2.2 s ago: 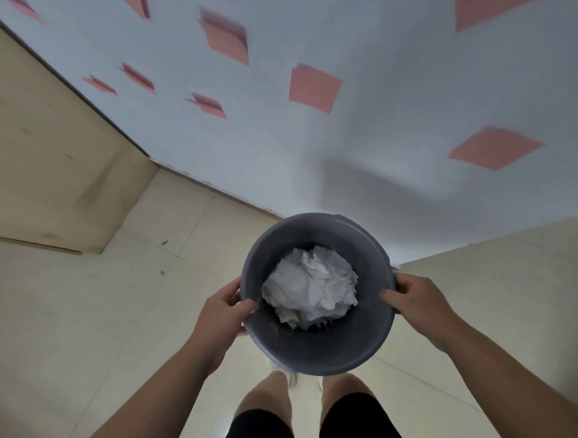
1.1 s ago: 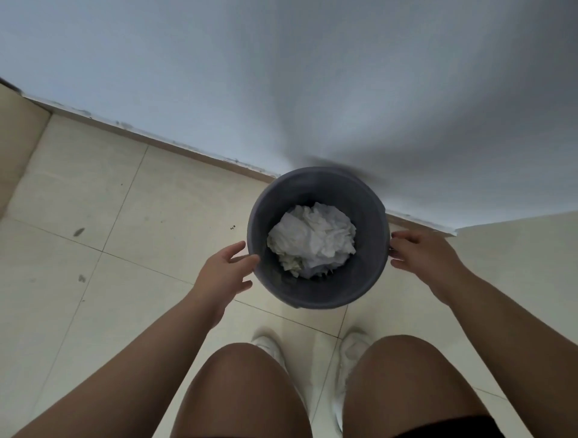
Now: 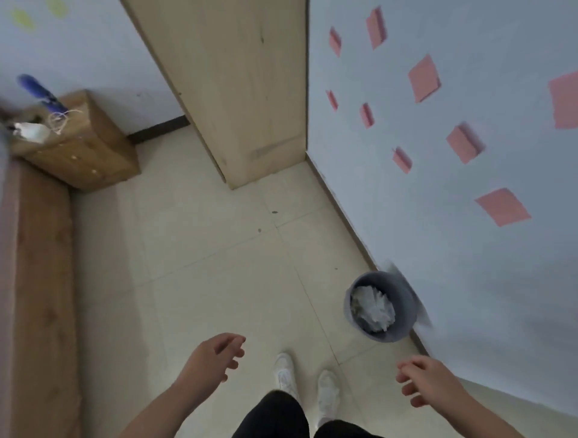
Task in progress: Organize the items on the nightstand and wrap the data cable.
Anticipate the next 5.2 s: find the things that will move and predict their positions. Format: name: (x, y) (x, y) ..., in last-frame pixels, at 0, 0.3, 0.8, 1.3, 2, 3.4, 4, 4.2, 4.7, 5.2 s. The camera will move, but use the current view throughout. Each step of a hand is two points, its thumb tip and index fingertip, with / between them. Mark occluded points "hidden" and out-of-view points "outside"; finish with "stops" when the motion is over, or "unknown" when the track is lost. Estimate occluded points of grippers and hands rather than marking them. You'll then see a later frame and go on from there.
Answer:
white tissue pack: (33, 132) (33, 132) (33, 132) (33, 132) (33, 132) (33, 132) (18, 136) (13, 133) (6, 117) (10, 115)
gray-brown glasses case: hidden (16, 122) (16, 122) (16, 122) (16, 122) (16, 122) (15, 123) (20, 127) (32, 111) (37, 113)
left hand: (236, 342)/(245, 345) (149, 418)/(159, 419) (23, 373)/(35, 370) outside outside (27, 127)/(8, 119) (22, 140)/(12, 130) (14, 138)/(6, 127) (12, 122)/outside (7, 122)/(5, 102)
right hand: (408, 374)/(400, 375) (328, 338)/(322, 344) (165, 246)/(160, 251) (141, 196)/(139, 200) (27, 117)/(21, 119) (19, 108)/(14, 106) (16, 117)/(18, 114) (20, 127)/(18, 115) (18, 114)/(32, 109) (17, 114)/(37, 112)

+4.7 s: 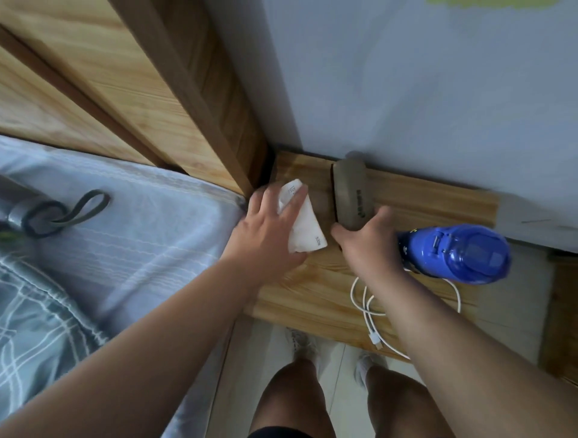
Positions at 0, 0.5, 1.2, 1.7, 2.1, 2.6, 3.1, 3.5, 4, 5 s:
white tissue pack: (301, 219) (300, 183) (297, 180) (286, 183) stops
gray-brown glasses case: (352, 194) (351, 187) (326, 191) (338, 192) stops
blue water bottle: (454, 254) (454, 254) (454, 254) (454, 254) (441, 238) (400, 166) stops
white data cable: (388, 314) (388, 314) (388, 314) (388, 314) (388, 314) (388, 314) (388, 314) (409, 310) (422, 310) (493, 338)
left hand: (308, 252)/(299, 181) (287, 208)/(312, 142) (294, 212)/(314, 162) (337, 304)/(340, 301) (332, 312)/(336, 308) (342, 314)/(345, 310) (363, 317)/(359, 301) (381, 291)/(367, 272) (374, 285)/(388, 285) (485, 299)/(465, 335)
right hand: (332, 224)/(365, 213) (323, 205)/(360, 207) (323, 235)/(333, 210) (425, 298)/(464, 265) (400, 258)/(417, 232) (363, 193)/(383, 168) (407, 237)/(425, 212) (443, 307)/(458, 294) (428, 321)/(426, 305) (516, 342)/(518, 350)

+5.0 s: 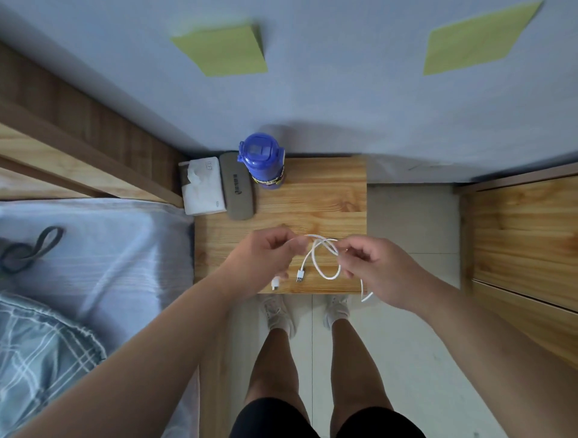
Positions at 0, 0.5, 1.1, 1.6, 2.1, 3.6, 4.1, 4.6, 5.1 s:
white data cable: (322, 255) (317, 237) (307, 243) (298, 288) (324, 242) (305, 243) (308, 253) (312, 248) (310, 244)
left hand: (307, 233)/(301, 257) (298, 199)/(308, 213) (264, 201)/(270, 209) (237, 181)/(246, 170) (329, 243)/(326, 304) (279, 182)/(317, 203) (330, 245)/(314, 282) (307, 189)/(312, 228) (331, 241)/(320, 280)
right hand: (335, 254)/(331, 257) (311, 271)/(311, 276) (328, 265)/(330, 268) (314, 322)/(330, 341) (342, 222)/(339, 237) (309, 251)/(312, 275) (324, 266)/(334, 292) (330, 220)/(327, 251) (326, 257)/(332, 278)

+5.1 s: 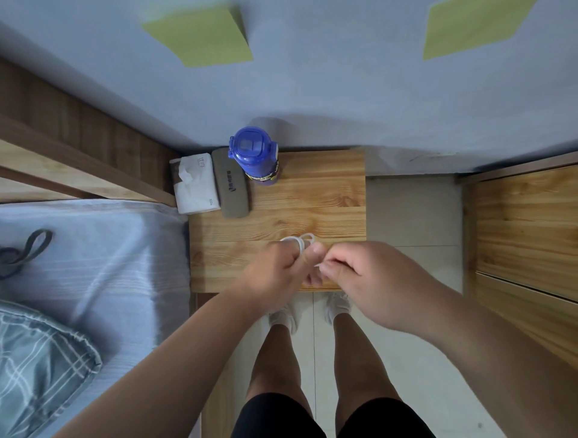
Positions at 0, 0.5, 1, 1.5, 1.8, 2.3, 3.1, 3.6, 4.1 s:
white data cable: (303, 246) (312, 253) (309, 256) (323, 260) (322, 259) (322, 255) (324, 225) (301, 178) (295, 172)
left hand: (326, 241)/(316, 280) (301, 204)/(287, 257) (334, 225)/(323, 264) (313, 224)/(317, 252) (314, 221)/(311, 250) (321, 225)/(321, 243) (312, 231)/(308, 220) (294, 187)/(291, 187) (290, 183)/(291, 184)
right hand: (322, 258)/(328, 280) (316, 226)/(297, 256) (324, 225)/(322, 259) (338, 241)/(315, 252) (336, 240)/(327, 235) (327, 246)/(320, 230) (332, 236)/(331, 224) (303, 186)/(308, 180) (295, 184)/(300, 173)

